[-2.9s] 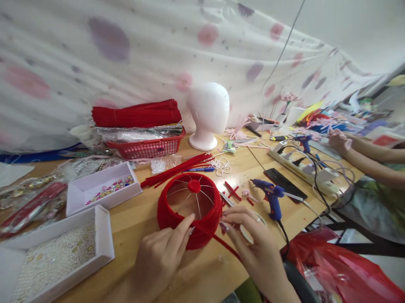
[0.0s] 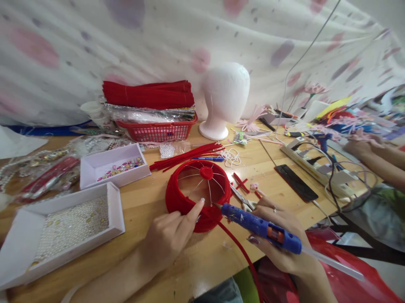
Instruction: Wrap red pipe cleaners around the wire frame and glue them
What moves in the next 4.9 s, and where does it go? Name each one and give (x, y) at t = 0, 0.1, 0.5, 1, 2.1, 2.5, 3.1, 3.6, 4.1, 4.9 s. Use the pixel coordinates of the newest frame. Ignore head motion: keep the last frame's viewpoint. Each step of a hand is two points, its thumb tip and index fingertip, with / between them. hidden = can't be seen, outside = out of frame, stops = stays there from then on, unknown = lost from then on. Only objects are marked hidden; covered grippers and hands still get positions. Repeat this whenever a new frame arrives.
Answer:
red pipe-cleaner-wrapped wire frame: (198, 195) (198, 195) (197, 195) (197, 195) (198, 196) (198, 194) (197, 192) (190, 193) (190, 192) (193, 193)
blue hot glue gun: (261, 227) (261, 227) (260, 226) (295, 178) (282, 183) stops
long red pipe cleaner: (229, 234) (229, 233) (228, 233) (227, 232) (224, 205) (222, 200) (215, 197) (200, 204) stops
left hand: (194, 220)/(202, 200) (193, 219)/(201, 201) (194, 219)/(201, 201) (193, 217)/(202, 201) (200, 211)/(202, 200) (199, 209)/(201, 196) (196, 205)/(197, 202) (171, 204)/(179, 191) (172, 210)/(182, 192) (106, 168)/(113, 171)
right hand: (245, 231)/(255, 232) (245, 230)/(255, 231) (244, 229)/(253, 229) (279, 178)/(277, 184) (247, 208)/(228, 209) (242, 198)/(221, 199) (237, 192)/(217, 195) (221, 205)/(202, 203) (222, 204)/(202, 205) (220, 201)/(203, 201)

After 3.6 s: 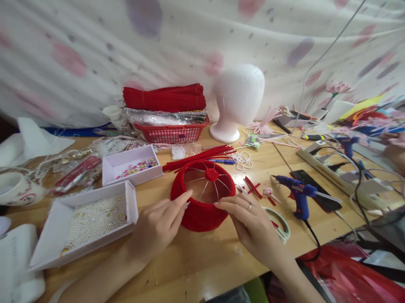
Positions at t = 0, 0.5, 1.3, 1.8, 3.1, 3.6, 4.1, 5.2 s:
red pipe-cleaner-wrapped wire frame: (202, 195) (202, 194) (205, 195) (205, 197) (205, 198) (202, 203) stops
long red pipe cleaner: (212, 206) (211, 206) (212, 203) (215, 204) (219, 210) (216, 222) stops
left hand: (184, 205)/(192, 192) (184, 210)/(194, 194) (128, 168)/(133, 171) (142, 178)/(140, 208) (206, 215)/(202, 214) (195, 236)/(204, 230) (195, 230)/(196, 233) (180, 231)/(192, 232)
right hand: (233, 209)/(214, 206) (234, 208)/(214, 207) (232, 205)/(215, 203) (235, 205)/(219, 205) (238, 209)/(221, 209) (236, 221)/(219, 220) (233, 222)/(219, 221) (232, 220)/(220, 219)

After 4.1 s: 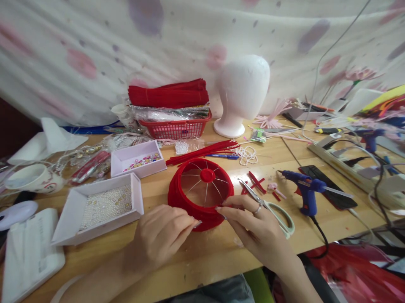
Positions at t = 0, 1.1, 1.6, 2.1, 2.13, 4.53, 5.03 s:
blue hot glue gun: (306, 185) (306, 185) (306, 185) (306, 185) (306, 185) (324, 235) (264, 239)
long red pipe cleaner: (212, 212) (211, 210) (213, 208) (216, 210) (216, 210) (224, 225) (227, 229)
left hand: (192, 218)/(194, 221) (177, 216)/(190, 220) (174, 218)/(180, 202) (179, 201)/(182, 185) (179, 201)/(183, 186) (209, 228)/(219, 213) (210, 230)/(222, 218)
right hand: (231, 213)/(216, 211) (230, 211)/(217, 210) (228, 212)/(218, 207) (231, 210)/(221, 208) (231, 210)/(221, 208) (291, 233)/(281, 222) (240, 241)/(248, 230)

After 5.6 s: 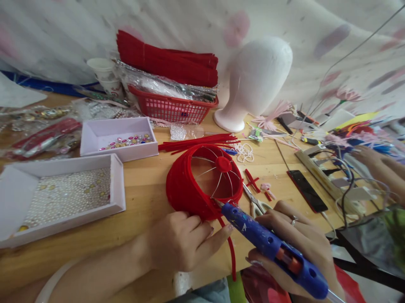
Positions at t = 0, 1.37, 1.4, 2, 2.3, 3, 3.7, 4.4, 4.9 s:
red pipe-cleaner-wrapped wire frame: (204, 183) (205, 182) (205, 182) (204, 182) (205, 182) (204, 182) (205, 182) (208, 183) (212, 185)
blue hot glue gun: (272, 247) (305, 239) (304, 238) (297, 237) (297, 235) (296, 232) (326, 214) (302, 193) (302, 193)
long red pipe cleaner: (223, 226) (223, 226) (223, 226) (223, 226) (223, 227) (222, 225) (222, 225) (227, 228) (241, 221)
left hand: (212, 240)/(228, 227) (212, 239)/(232, 229) (212, 239)/(232, 229) (215, 241)/(230, 228) (214, 240)/(230, 228) (217, 240)/(230, 228) (215, 240)/(229, 227) (215, 241)/(232, 228) (225, 244)/(242, 225)
right hand: (244, 247)/(256, 237) (276, 235)/(286, 235) (277, 235)/(287, 237) (272, 235)/(288, 241) (270, 234)/(285, 238) (271, 233)/(279, 231) (304, 205)/(294, 201) (321, 217)/(318, 220) (250, 229)/(239, 216)

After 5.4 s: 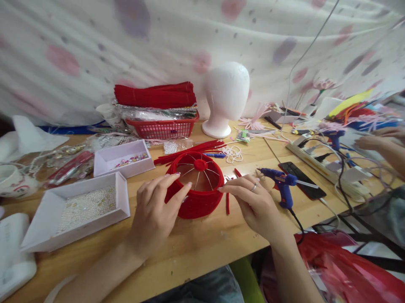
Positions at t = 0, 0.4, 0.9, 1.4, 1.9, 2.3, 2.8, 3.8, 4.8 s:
red pipe-cleaner-wrapped wire frame: (195, 185) (194, 183) (192, 183) (193, 183) (194, 184) (196, 194) (197, 193) (195, 191) (201, 189)
long red pipe cleaner: (214, 193) (211, 190) (212, 188) (212, 188) (207, 193) (200, 205) (200, 206) stops
left hand: (176, 192)/(189, 183) (179, 194)/(189, 185) (176, 197)/(188, 190) (177, 201)/(188, 190) (171, 197)/(182, 184) (161, 194)/(178, 180) (164, 195)/(179, 179) (177, 205)/(186, 194) (176, 180)/(184, 168)
right hand: (237, 191)/(217, 191) (236, 186)/(214, 188) (230, 182)/(217, 187) (228, 181)/(217, 187) (224, 189)/(212, 193) (217, 205)/(203, 207) (220, 206)/(203, 208) (218, 209)/(198, 209) (220, 210)/(200, 208)

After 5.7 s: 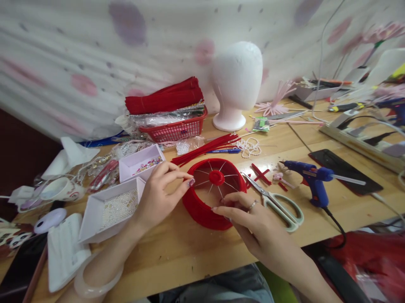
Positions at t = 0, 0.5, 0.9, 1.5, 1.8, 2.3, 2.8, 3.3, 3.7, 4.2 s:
long red pipe cleaner: (211, 210) (211, 210) (211, 209) (211, 210) (211, 209) (212, 212) (213, 210) (215, 209) (226, 214) (238, 223)
left hand: (188, 178)/(192, 179) (193, 172)/(193, 180) (192, 184)/(205, 188) (199, 183)/(192, 194) (201, 182)/(181, 206) (174, 176)/(168, 154) (205, 163)/(205, 173) (159, 158)/(155, 182) (206, 217)/(212, 206) (207, 215)/(208, 210)
right hand: (238, 216)/(212, 211) (237, 216)/(213, 212) (236, 215)/(212, 212) (237, 214)/(213, 211) (235, 213)/(212, 211) (235, 213)/(213, 212) (234, 213)/(214, 212) (240, 217)/(216, 212) (238, 213)/(231, 214) (241, 175)/(229, 171)

